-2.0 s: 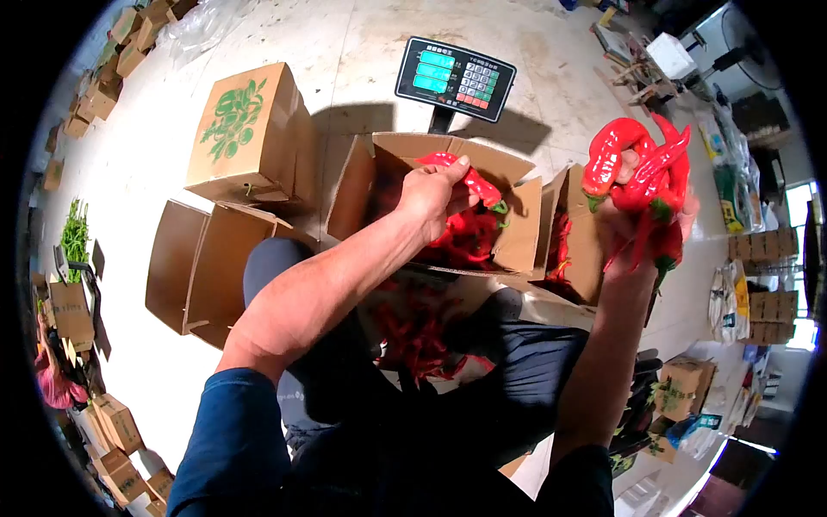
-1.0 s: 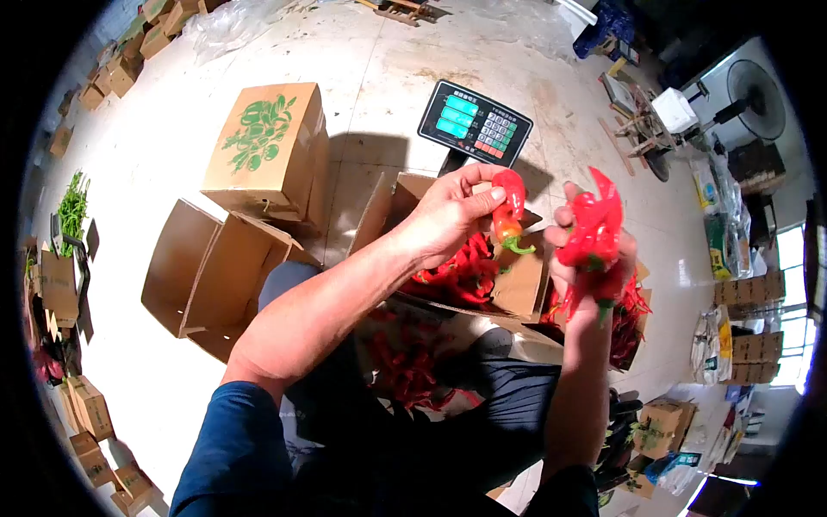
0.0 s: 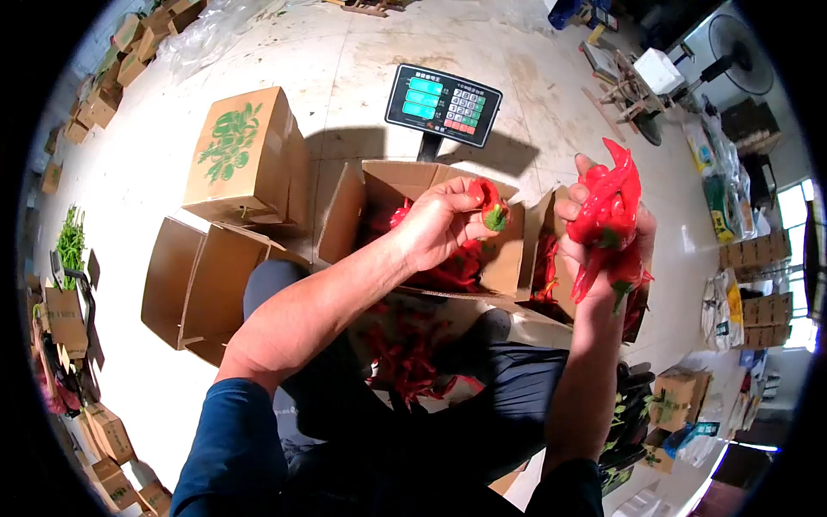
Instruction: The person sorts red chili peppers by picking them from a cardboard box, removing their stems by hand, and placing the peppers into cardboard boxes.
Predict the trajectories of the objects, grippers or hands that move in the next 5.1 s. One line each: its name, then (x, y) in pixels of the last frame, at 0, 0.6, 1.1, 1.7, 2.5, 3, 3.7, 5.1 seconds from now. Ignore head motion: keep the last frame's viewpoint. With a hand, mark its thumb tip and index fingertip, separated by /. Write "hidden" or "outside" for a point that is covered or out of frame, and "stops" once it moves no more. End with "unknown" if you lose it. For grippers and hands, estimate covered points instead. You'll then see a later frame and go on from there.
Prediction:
bunch of red chili peppers: (607, 217) (627, 230) (582, 224) (504, 220) (542, 198) (573, 229) (573, 238) (523, 229)
curled red chili pepper: (488, 203) (483, 204) (470, 237) hidden hidden hidden hidden hidden
pointed red chili pepper: hidden hidden hidden (482, 182) (459, 188) (475, 181) hidden hidden
bent red chili pepper: hidden hidden hidden hidden hidden (556, 196) (560, 200) (471, 182)
left hand: (476, 193)/(491, 189) (467, 202)/(469, 200) (498, 180)/(513, 186) (472, 191)/(481, 169) (450, 182)/(469, 158) (457, 168)/(488, 174) (510, 204)/(508, 189) (472, 194)/(479, 162)
right hand: (647, 205)/(582, 162) (664, 218)/(602, 172) (624, 210)/(563, 166) (504, 186)/(499, 160) (521, 193)/(553, 152) (579, 196)/(578, 170) (591, 206)/(572, 185) (521, 185)/(517, 171)

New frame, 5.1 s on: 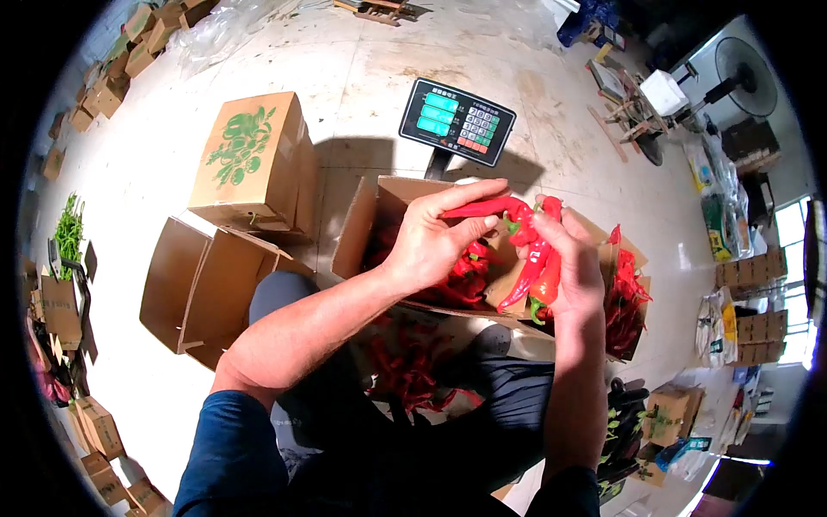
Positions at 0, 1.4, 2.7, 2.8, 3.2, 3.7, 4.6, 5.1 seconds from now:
bunch of red chili peppers: (540, 256) (552, 248) (540, 246) (546, 241) (553, 241) (555, 250) hidden hidden
slender red chili pepper: (527, 274) (538, 254) (487, 200) (495, 207) (491, 197) (426, 198) hidden hidden
long wavy red chili pepper: hidden (563, 213) (546, 220) (555, 216) (564, 217) (565, 225) (488, 204) (484, 199)
orange-red chili pepper: (548, 278) (545, 283) (529, 279) (532, 276) (535, 276) (546, 279) (553, 276) (542, 280)
left hand: (496, 221)/(503, 190) (531, 267)/(534, 219) (478, 198)/(487, 167) (479, 199)/(483, 171) (476, 207)/(486, 182) (408, 197)/(409, 183) (458, 194)/(460, 179) (461, 198)/(463, 178)
right hand: (542, 214)/(536, 199) (546, 214)/(561, 189) (519, 225)/(535, 205) (526, 223)/(550, 200) (532, 220)/(557, 200) (547, 211)/(551, 194) (563, 212)/(552, 216) (533, 228)/(523, 226)

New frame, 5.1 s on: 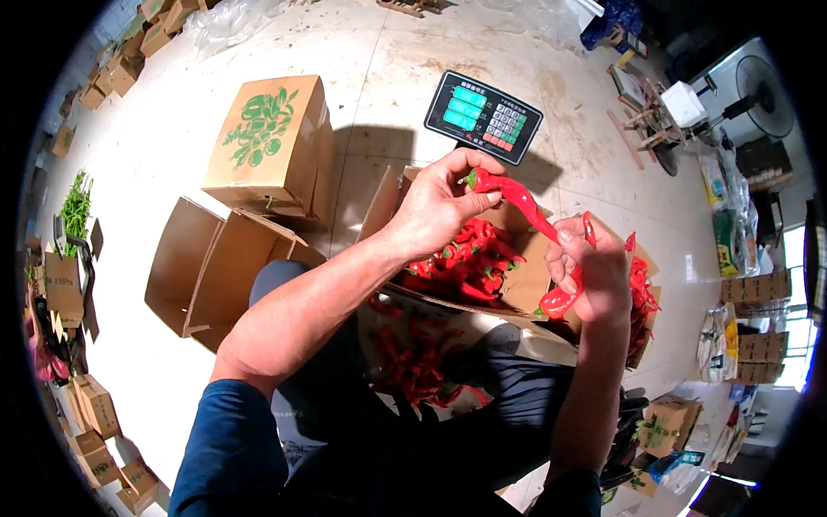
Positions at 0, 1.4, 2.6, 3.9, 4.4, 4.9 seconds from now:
orange-red chili pepper: (571, 284) (589, 268) (547, 221) (527, 239) (453, 195) hidden
left hand: (497, 195)/(500, 176) (469, 374)/(500, 331) (516, 244)/(519, 196) (506, 250)/(504, 228) (437, 187)/(422, 189) (492, 280)/(498, 260)
right hand: (567, 232)/(555, 229) (643, 211)/(609, 211) (579, 240)/(578, 219) (558, 248)/(559, 231) (578, 238)/(584, 213) (698, 268)/(687, 251)

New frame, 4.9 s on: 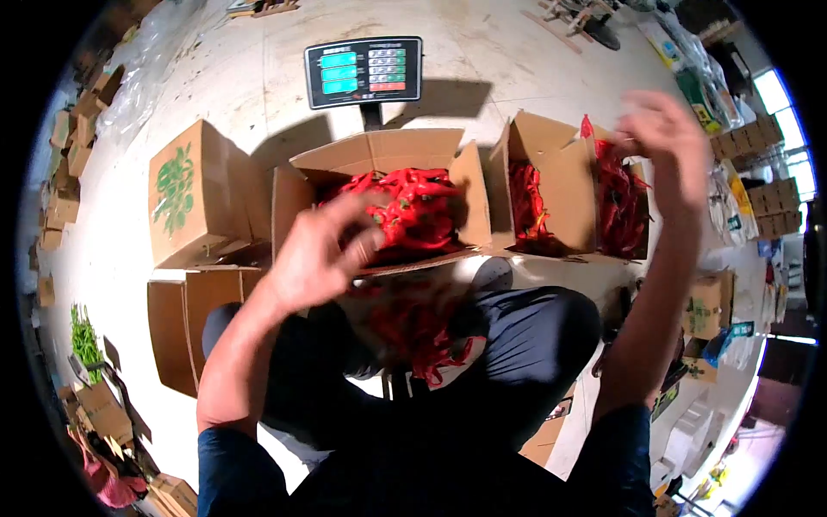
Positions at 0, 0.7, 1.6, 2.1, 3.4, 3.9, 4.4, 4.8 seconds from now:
bunch of long red chili peppers: hidden hidden (536, 189) (589, 171) (525, 55) (368, 147) (399, 162) (380, 179)
large red chili pepper: hidden hidden hidden hidden (330, 172) (296, 164) (303, 145) (312, 148)
smooth red chili pepper: hidden hidden hidden hidden hidden (370, 214) (389, 214) (374, 229)
left hand: (380, 237)/(382, 212) (423, 298)/(438, 266) (416, 308)/(435, 277) (435, 318)/(443, 292) (312, 170)/(326, 152) (278, 148)/(289, 118) (314, 154)/(318, 140) (321, 160)/(314, 106)
right hand: (646, 116)/(626, 102) (507, 198)/(514, 179) (529, 189)/(532, 169) (590, 169)/(588, 152) (556, 53)/(490, 2) (374, 139)/(368, 110) (404, 149)/(392, 123) (386, 160)/(372, 141)

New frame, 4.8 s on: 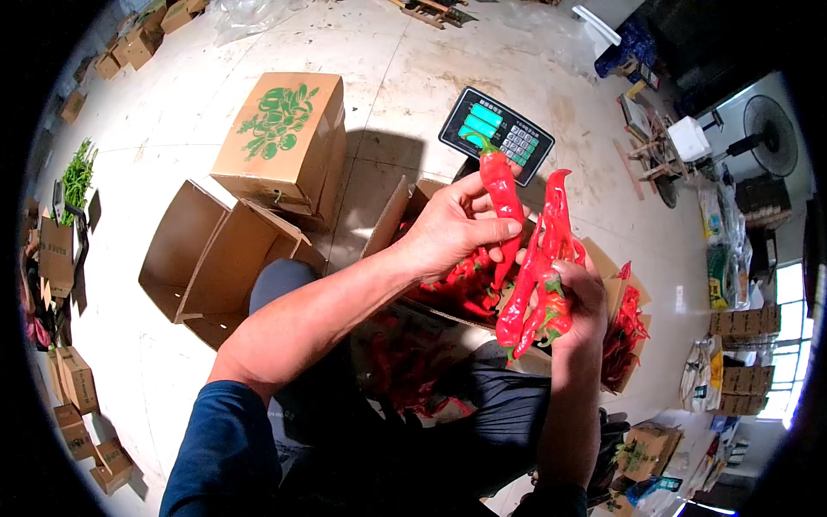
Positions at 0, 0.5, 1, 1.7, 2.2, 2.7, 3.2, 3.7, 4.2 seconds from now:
bunch of long red chili peppers: (545, 265) (567, 263) (576, 262) (560, 253) (595, 252) (594, 253) (588, 252) (601, 256) (564, 254)
large red chili pepper: (505, 207) (509, 212) (508, 232) (522, 220) (500, 212) (502, 213) (504, 234) (508, 262) hidden
smooth red chili pepper: (519, 295) (539, 288) (547, 287) (535, 277) (567, 276) (566, 276) (554, 279) (569, 283) (531, 280)
left hand: (518, 226)/(518, 175) (520, 239)/(524, 185) (525, 255)/(523, 222) (520, 236)/(533, 220) (511, 217)/(504, 207) (520, 245)/(511, 221) (500, 262)/(484, 239) (481, 269)/(483, 248) (536, 290)/(543, 220)
right hand: (570, 262)/(543, 231) (590, 261)/(563, 241) (596, 256)/(573, 236) (581, 247)/(561, 224) (618, 248)/(580, 230) (619, 246)/(578, 229) (611, 250)/(582, 222) (629, 250)/(598, 223) (583, 253)/(563, 220)

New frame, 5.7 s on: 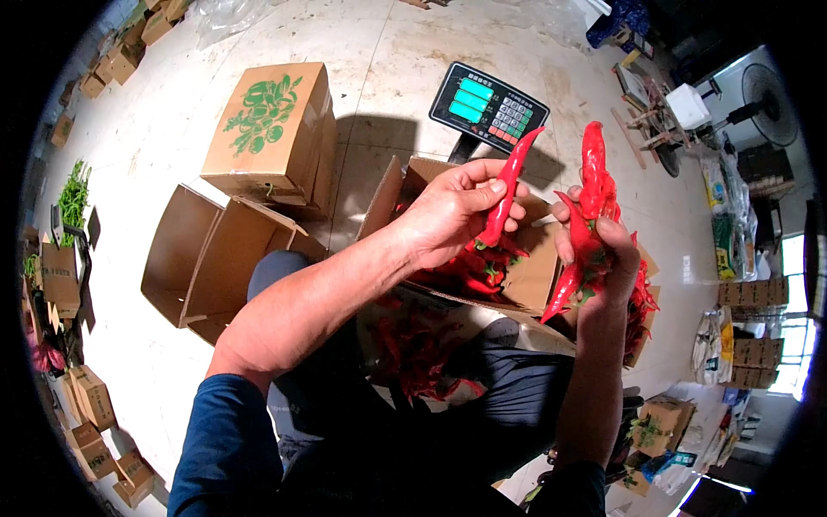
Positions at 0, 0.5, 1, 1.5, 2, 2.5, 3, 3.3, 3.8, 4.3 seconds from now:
bunch of long red chili peppers: (591, 222) (560, 219) (576, 215) (581, 218) (583, 219) (585, 218) (580, 213) (554, 210) (531, 221) (540, 219)
tapered red chili pepper: hidden hidden (515, 183) (517, 177) (521, 184) (516, 186) (492, 191) hidden hidden hidden
left hand: (502, 180)/(518, 171) (524, 238)/(541, 190) (489, 173)/(495, 150) (496, 183)/(501, 149) (498, 192)/(502, 154) (497, 180)/(499, 149) (484, 200)/(501, 171) (513, 211)/(527, 177) (507, 179)/(517, 161) (505, 181)/(519, 157)
right hand: (611, 223)/(577, 192) (574, 206)/(548, 183) (594, 208)/(558, 182) (609, 216)/(563, 189) (611, 219)/(560, 193) (601, 227)/(561, 199) (588, 219)/(577, 185) (544, 233)/(553, 186) (519, 243)/(534, 190) (533, 247)/(564, 191)

